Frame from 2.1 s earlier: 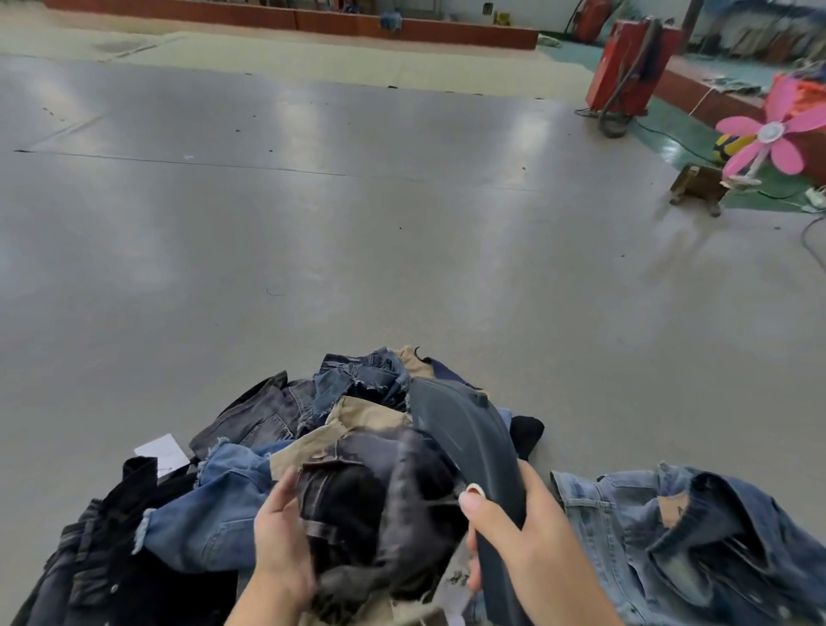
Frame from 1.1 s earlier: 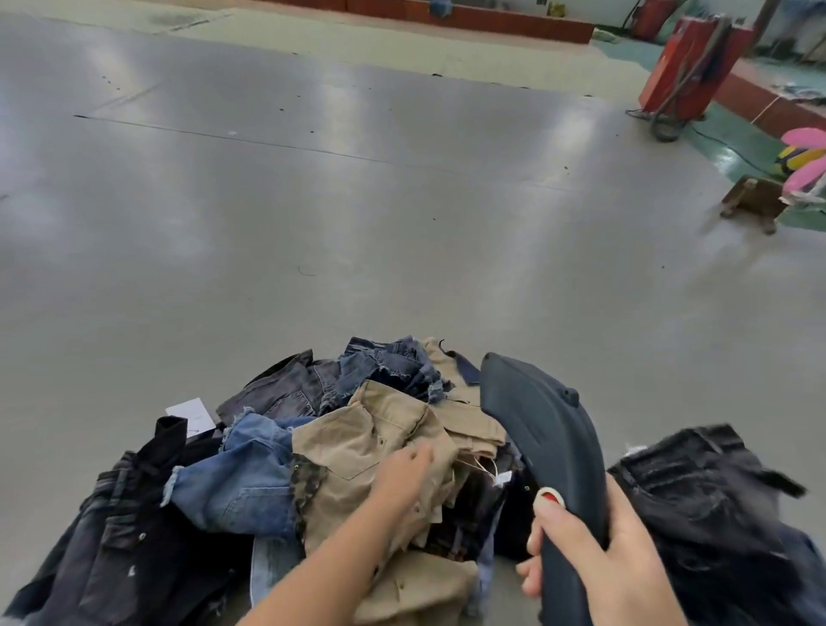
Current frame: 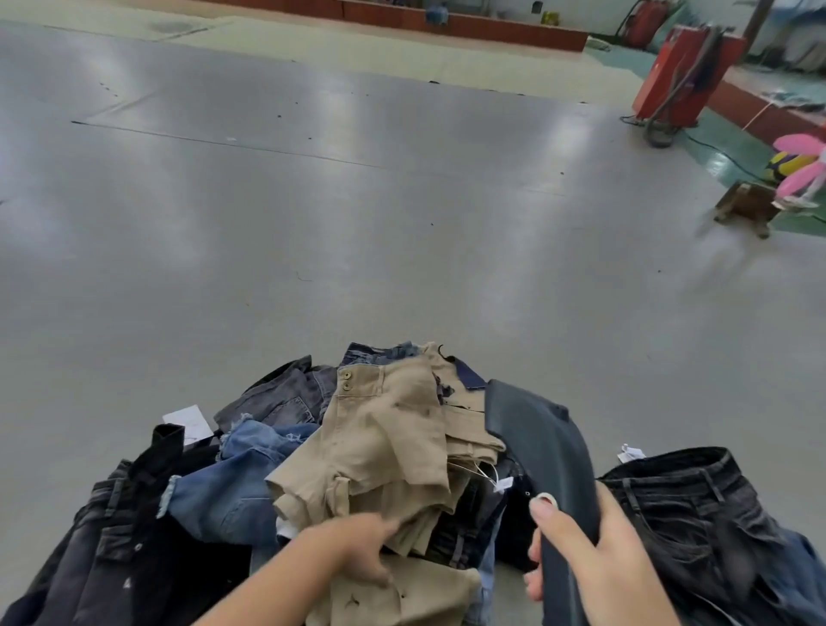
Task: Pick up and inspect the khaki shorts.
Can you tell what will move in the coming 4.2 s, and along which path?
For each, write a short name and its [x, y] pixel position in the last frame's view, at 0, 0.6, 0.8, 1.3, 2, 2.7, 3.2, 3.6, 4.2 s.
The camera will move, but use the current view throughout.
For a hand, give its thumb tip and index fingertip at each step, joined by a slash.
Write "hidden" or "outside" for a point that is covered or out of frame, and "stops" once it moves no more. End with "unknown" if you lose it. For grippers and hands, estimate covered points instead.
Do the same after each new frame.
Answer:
khaki shorts with leopard-print trim: [372, 445] [379, 445] [376, 444] [363, 511] [321, 569] [336, 584] [337, 583] [344, 590] [344, 591]
dark handheld suction nozzle with hose: [555, 465] [534, 480] [530, 480] [555, 479] [479, 545] [490, 563] [512, 526] [505, 526] [509, 516]
left hand: [390, 567]/[401, 517] [407, 532]/[400, 487] [397, 529]/[399, 510] [404, 464]/[397, 452] [354, 466]/[348, 458] [355, 502]/[368, 492] [372, 493]/[367, 494] [369, 500]/[367, 505] [347, 512]/[363, 506]
right hand: [525, 506]/[534, 496] [505, 519]/[515, 501] [499, 520]/[511, 497] [528, 534]/[532, 495] [451, 590]/[452, 539] [479, 617]/[470, 604] [489, 587]/[507, 575] [483, 554]/[492, 572] [485, 533]/[495, 560]

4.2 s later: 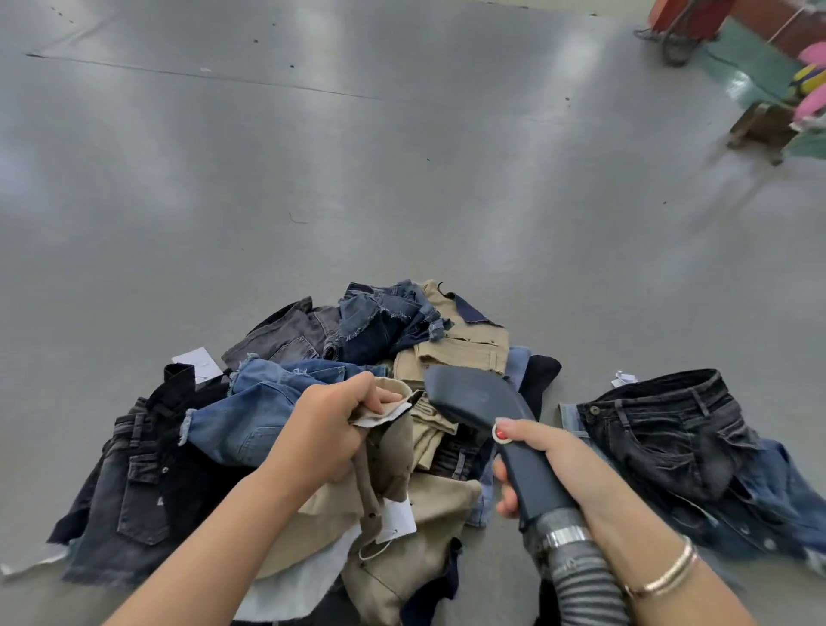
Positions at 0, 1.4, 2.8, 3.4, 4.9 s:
khaki shorts with leopard-print trim: [355, 490] [352, 490] [350, 514] [351, 510] [360, 506]
dark handheld suction nozzle with hose: [506, 418] [503, 418] [497, 445] [512, 436] [503, 431]
left hand: [354, 426]/[369, 418] [356, 413]/[366, 407] [375, 410]/[386, 371] [368, 389]/[385, 401] [370, 366]/[391, 370]
right hand: [483, 433]/[493, 456] [481, 433]/[490, 455] [479, 476]/[479, 464] [486, 471]/[491, 456] [489, 475]/[484, 461]

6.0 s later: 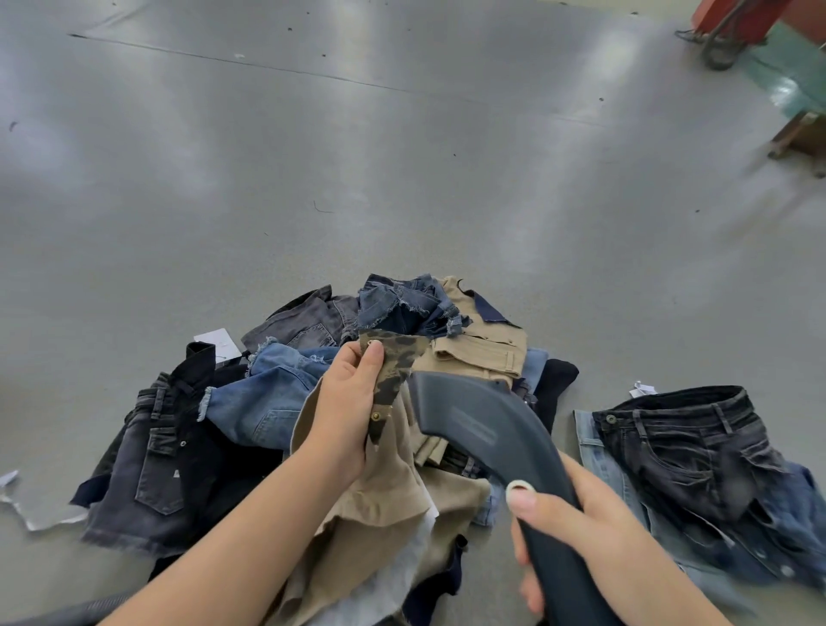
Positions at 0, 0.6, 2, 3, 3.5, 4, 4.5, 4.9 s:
khaki shorts with leopard-print trim: [374, 497] [364, 504] [368, 495] [351, 505] [351, 505] [460, 393] [454, 364] [389, 376]
dark handheld suction nozzle with hose: [516, 447] [488, 479] [577, 409] [534, 437] [548, 417] [612, 382] [600, 384] [603, 378]
left hand: [379, 343]/[390, 349] [371, 337]/[381, 344] [395, 381]/[408, 375] [411, 390]/[422, 388] [419, 394]/[427, 392] [385, 323]/[398, 317] [484, 430]/[461, 385] [340, 378]/[347, 362]
right hand: [504, 510]/[484, 458] [486, 537]/[454, 469] [562, 444]/[558, 448] [523, 477]/[512, 458] [519, 453]/[524, 447] [591, 420]/[577, 422] [576, 405]/[578, 418] [575, 408]/[574, 409]

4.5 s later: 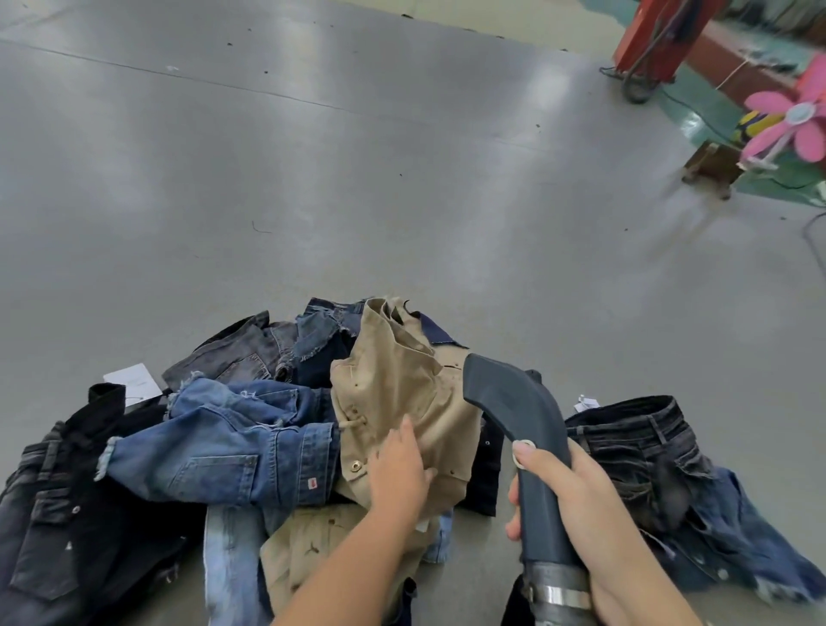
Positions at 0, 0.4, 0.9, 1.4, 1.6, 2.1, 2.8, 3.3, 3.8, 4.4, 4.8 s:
khaki shorts with leopard-print trim: [398, 394] [326, 413] [300, 449] [317, 442] [314, 465] [303, 449] [307, 475] [297, 488] [297, 485] [290, 482] [290, 507]
dark handheld suction nozzle with hose: [533, 419] [534, 415] [484, 434] [463, 457] [461, 484] [433, 540] [443, 480] [433, 501] [467, 493] [457, 460] [438, 490]
left hand: [430, 463]/[405, 416] [269, 419]/[278, 400] [271, 407]/[231, 375] [289, 341]/[300, 364] [289, 410]/[311, 429] [281, 424]/[302, 407] [267, 458]/[286, 439] [236, 498]/[276, 462] [239, 448]/[286, 417] [235, 449]/[248, 439] [282, 499]/[315, 462]
right hand: [509, 445]/[513, 458] [507, 452]/[507, 450] [460, 460]/[462, 454] [435, 502]/[431, 471] [443, 538]/[428, 490] [427, 619]/[406, 512] [424, 532]/[418, 511] [428, 553]/[400, 505] [484, 586]/[448, 498] [454, 545]/[437, 515] [445, 580]/[415, 501]

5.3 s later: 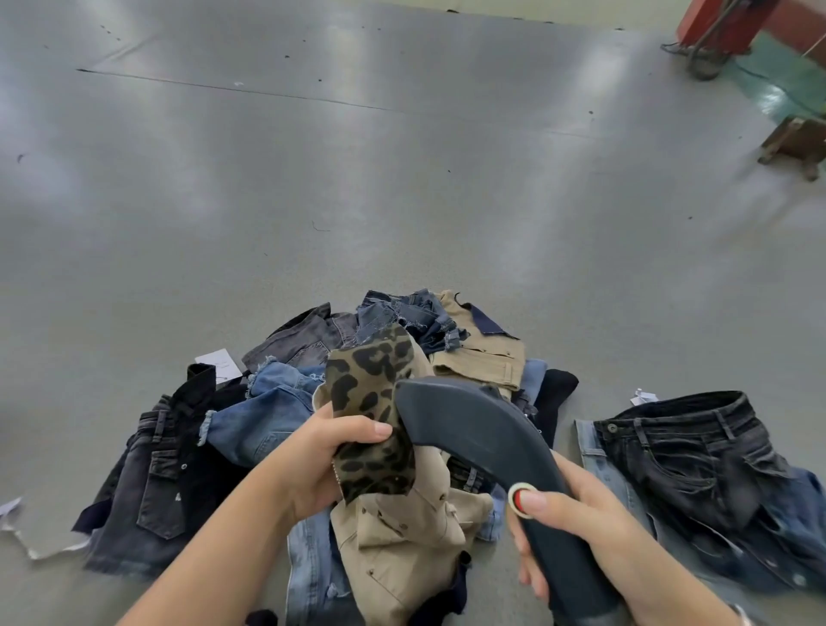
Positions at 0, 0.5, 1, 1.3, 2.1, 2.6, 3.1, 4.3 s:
khaki shorts with leopard-print trim: [387, 458] [396, 450] [407, 463] [416, 468] [432, 486] [407, 506] [351, 509] [371, 501]
dark handheld suction nozzle with hose: [507, 447] [537, 425] [552, 419] [563, 395] [524, 399] [551, 394] [542, 473] [530, 468]
left hand: [388, 447]/[407, 413] [400, 484]/[418, 438] [409, 517]/[427, 461] [417, 535]/[436, 471] [434, 445]/[474, 476] [425, 443]/[438, 444] [392, 442]/[378, 465] [397, 431]/[396, 441]
right hand: [517, 506]/[484, 456] [540, 481]/[526, 472] [544, 472]/[541, 470] [552, 436]/[548, 435] [505, 440]/[501, 442] [544, 451]/[531, 436] [564, 518]/[519, 459] [549, 518]/[509, 472]

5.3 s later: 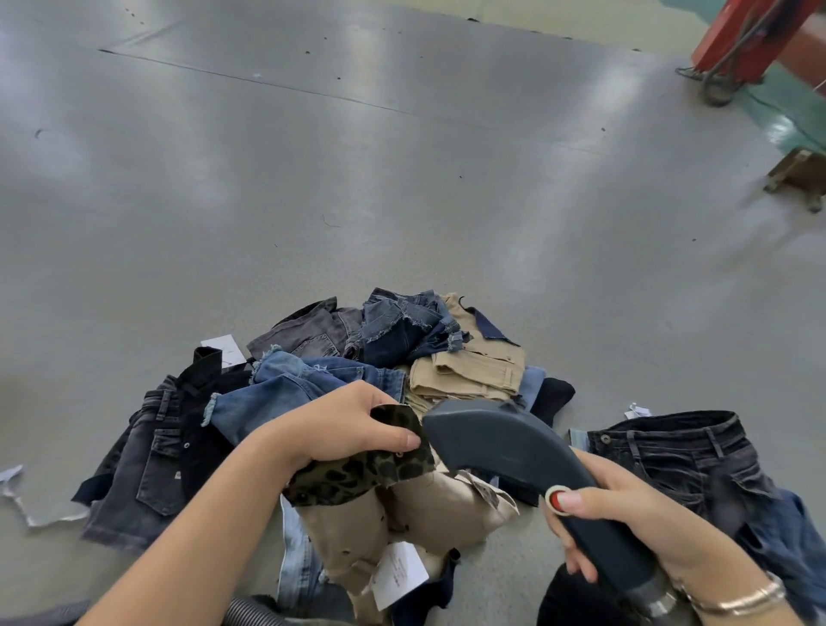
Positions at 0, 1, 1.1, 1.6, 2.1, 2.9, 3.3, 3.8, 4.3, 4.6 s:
khaki shorts with leopard-print trim: [381, 493] [390, 516] [390, 510] [386, 496] [386, 496] [447, 482] [467, 447] [458, 471] [437, 457] [392, 455]
dark handheld suction nozzle with hose: [533, 456] [531, 437] [540, 425] [527, 448] [528, 449] [509, 372] [581, 335] [581, 335] [560, 380] [539, 432]
left hand: [424, 440]/[403, 448] [435, 466]/[418, 472] [432, 456]/[414, 466] [425, 442]/[406, 449] [423, 440]/[407, 448] [460, 367]/[511, 389] [497, 481]/[495, 394] [481, 427]/[461, 446] [432, 381]/[437, 392] [395, 375]/[376, 395]
right hand: [547, 499]/[514, 464] [538, 481]/[515, 453] [546, 473]/[531, 456] [540, 494]/[508, 456] [538, 496]/[506, 455] [490, 420]/[486, 402] [551, 370]/[543, 375] [550, 362]/[547, 363] [542, 419]/[539, 415] [547, 498]/[528, 416]

